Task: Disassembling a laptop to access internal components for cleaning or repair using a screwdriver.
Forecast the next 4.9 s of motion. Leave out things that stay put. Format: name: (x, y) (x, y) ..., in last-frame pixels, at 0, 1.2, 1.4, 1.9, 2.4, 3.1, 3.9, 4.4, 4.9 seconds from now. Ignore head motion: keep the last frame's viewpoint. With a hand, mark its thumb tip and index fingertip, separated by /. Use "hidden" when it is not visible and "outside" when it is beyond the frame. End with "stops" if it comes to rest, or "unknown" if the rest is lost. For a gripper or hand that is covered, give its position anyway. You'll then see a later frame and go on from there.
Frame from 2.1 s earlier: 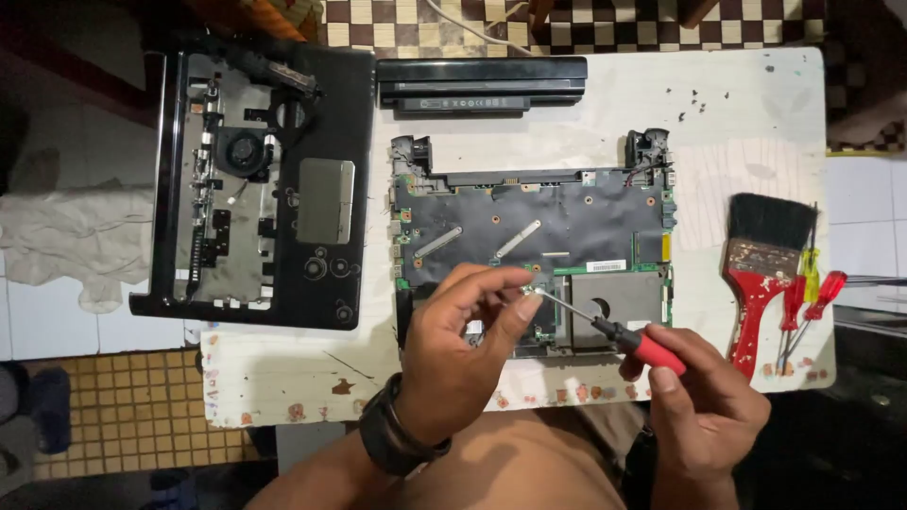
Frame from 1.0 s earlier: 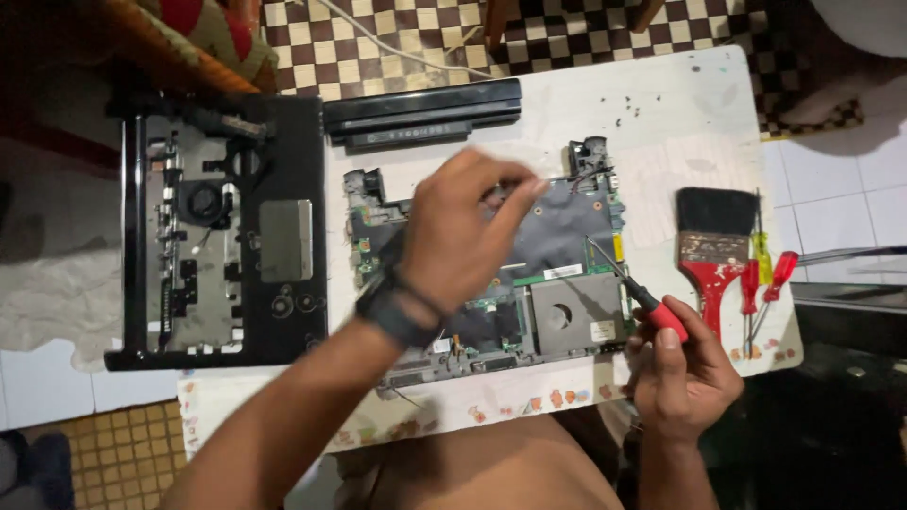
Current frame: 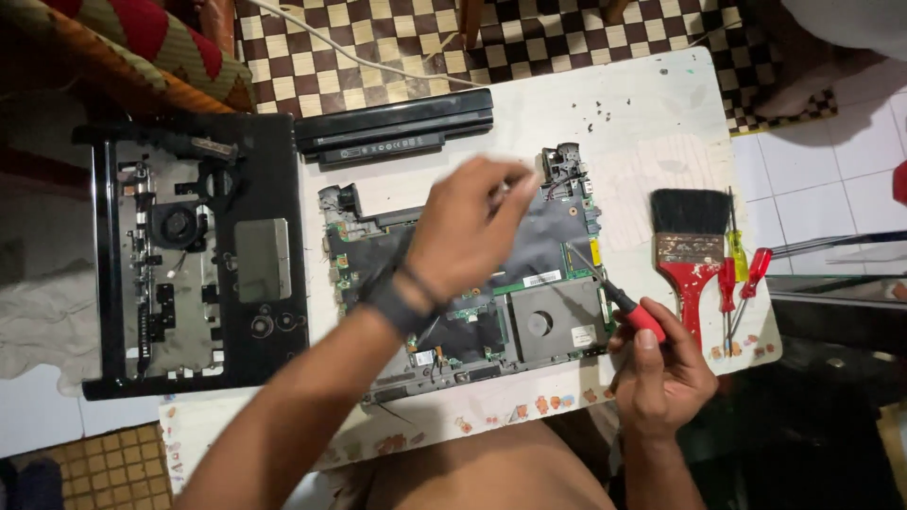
red and black handled screwdriver: (624, 302) (547, 365) (546, 370) (533, 385) (559, 377) (476, 388) (452, 370) (432, 367) (415, 374)
tiny screw: hidden (457, 334) (457, 335) (452, 344) (473, 334) (416, 371) hidden hidden hidden
left hand: (534, 181)/(538, 180) (448, 334)/(462, 337) (448, 335)/(462, 338) (447, 340)/(454, 344) (406, 349)/(402, 320) (403, 388)/(397, 367) (421, 391)/(410, 356) (426, 395)/(414, 359) (417, 394)/(407, 361)
right hand: (644, 332)/(648, 303) (576, 394)/(577, 356) (571, 397)/(576, 363) (556, 419)/(563, 384) (589, 409)/(600, 372) (498, 413)/(498, 375) (465, 389)/(465, 356) (436, 381)/(439, 354) (411, 396)/(425, 364)

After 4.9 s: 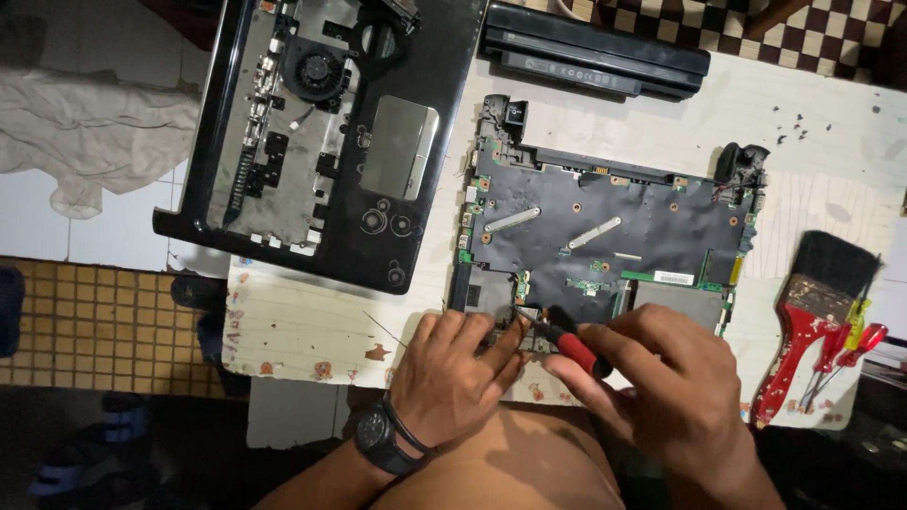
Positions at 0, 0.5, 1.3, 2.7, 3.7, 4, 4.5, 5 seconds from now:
red and black handled screwdriver: (565, 340) (551, 329) (538, 330) (539, 327) (543, 325) (548, 334) stops
left hand: (523, 355)/(525, 318) (544, 339)/(530, 313) (538, 338)/(529, 322) (528, 347)/(562, 273) (540, 340)/(554, 265) (534, 341)/(561, 270) (547, 346)/(560, 267) (532, 341)/(550, 269)
right hand: (551, 361)/(585, 334) (514, 341)/(597, 349) (525, 363)/(521, 319) (531, 345)/(554, 341) (534, 346)/(557, 322) (516, 332)/(564, 337) (530, 346)/(559, 322) (528, 351)/(555, 331)

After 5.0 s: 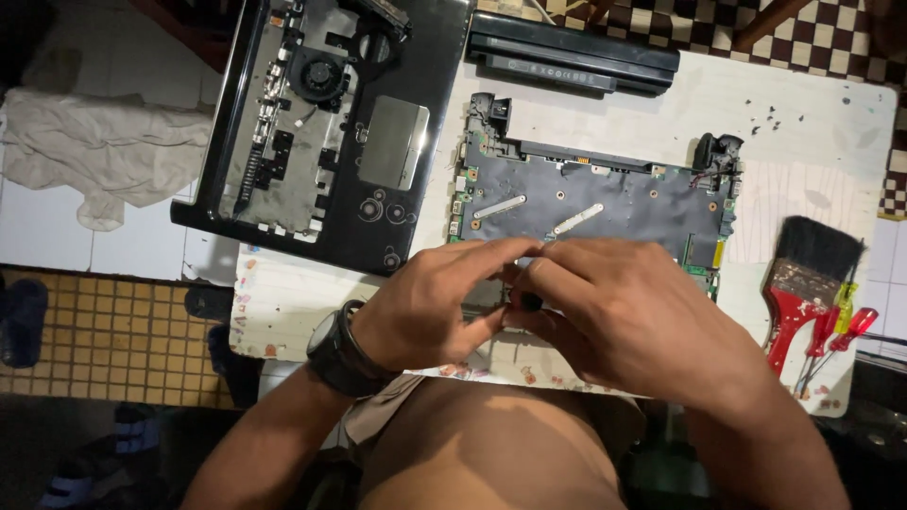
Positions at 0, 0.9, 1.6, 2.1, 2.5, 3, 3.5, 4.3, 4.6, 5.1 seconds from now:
red and black handled screwdriver: (526, 300) (527, 303) (519, 304) (810, 264) (781, 342) (639, 344) (564, 341) (556, 338) (539, 342) (533, 354)
left hand: (517, 313)/(529, 241) (522, 313)/(528, 251) (519, 314)/(526, 262) (522, 311)/(511, 261) (545, 307)/(539, 298) (520, 281)/(526, 279) (516, 279)/(525, 268) (505, 288)/(517, 275) (500, 289)/(524, 268) (497, 294)/(513, 272)
right hand: (508, 314)/(533, 294) (512, 315)/(547, 302) (497, 319)/(526, 292) (872, 282)/(856, 262) (764, 354)/(790, 331) (583, 311)/(580, 294) (533, 288)/(534, 279) (529, 297)/(532, 273) (538, 282)/(531, 269) (553, 309)/(527, 269)

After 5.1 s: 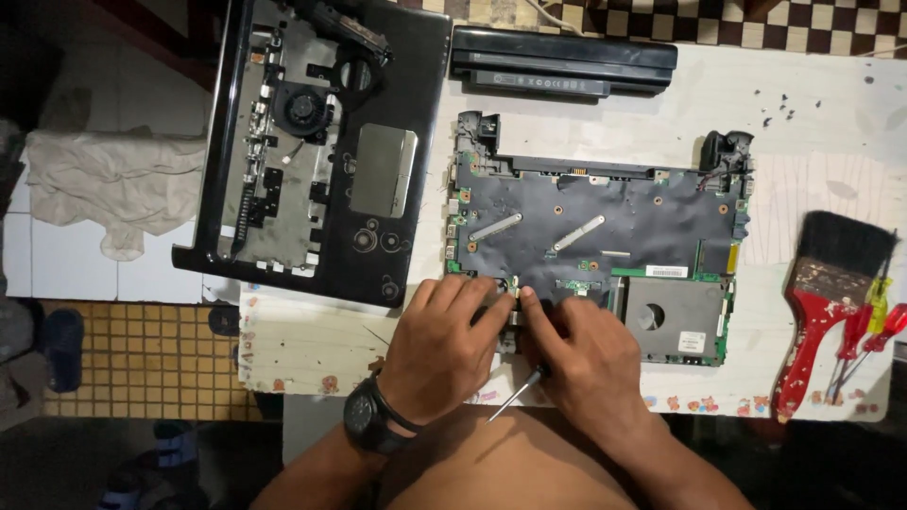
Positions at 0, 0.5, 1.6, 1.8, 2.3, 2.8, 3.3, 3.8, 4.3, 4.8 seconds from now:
red and black handled screwdriver: (537, 375) (549, 372) (553, 351) (557, 348) (548, 353) (546, 354) (537, 354) (537, 354) (529, 358) (533, 351)
left hand: (494, 318)/(509, 295) (492, 325)/(510, 294) (486, 328)/(516, 293) (481, 323)/(518, 292) (487, 339)/(516, 297) (492, 329)/(507, 294) stops
right hand: (556, 326)/(525, 290) (546, 322)/(523, 291) (535, 309)/(526, 291) (533, 304)/(530, 286) (530, 306)/(527, 295) (550, 312)/(528, 299) (542, 307)/(531, 296) (540, 303)/(530, 294) (549, 310)/(526, 301) (541, 313)/(527, 303)

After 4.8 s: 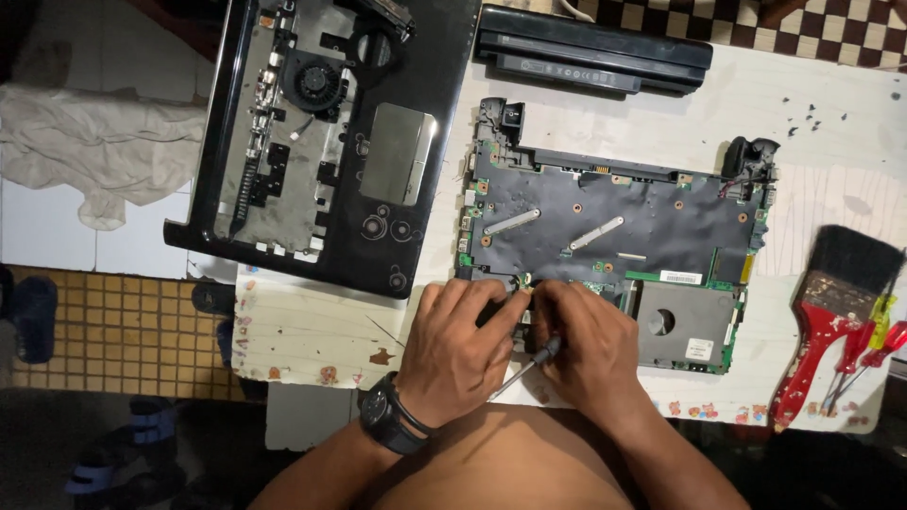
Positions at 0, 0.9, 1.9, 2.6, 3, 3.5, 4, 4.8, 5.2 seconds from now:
left hand: (504, 331)/(526, 292) (492, 329)/(524, 292) (517, 345)/(516, 325) (519, 345)/(517, 325) (515, 346)/(521, 318) (507, 342)/(529, 299) (514, 338)/(522, 307) (513, 344)/(519, 319) (510, 335)/(521, 302)
right hand: (555, 314)/(541, 303) (544, 299)/(539, 297) (535, 296)/(533, 291) (533, 302)/(533, 297) (537, 302)/(536, 295) (533, 302)/(534, 296) (533, 301)/(533, 292) (532, 304)/(532, 297) (535, 308)/(535, 297)

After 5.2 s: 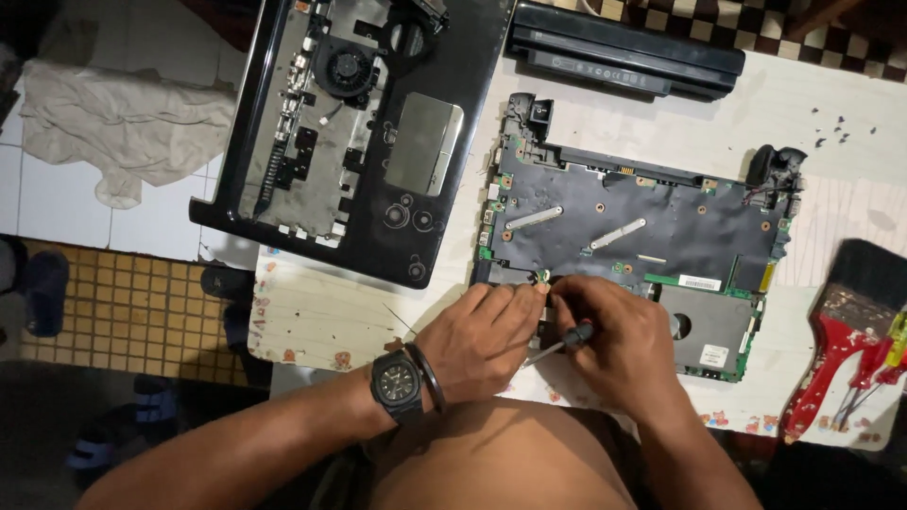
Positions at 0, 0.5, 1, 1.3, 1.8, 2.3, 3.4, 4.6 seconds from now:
red and black handled screwdriver: (572, 337) (563, 338) (573, 334) (568, 339) (570, 340) (559, 340) (563, 339) (553, 344)
left hand: (528, 331)/(540, 299) (532, 337)/(537, 319) (528, 331)/(547, 292) (530, 332)/(543, 306) (532, 332)/(547, 299) (537, 335)/(540, 318) (536, 331)/(548, 301) (537, 336)/(546, 301)

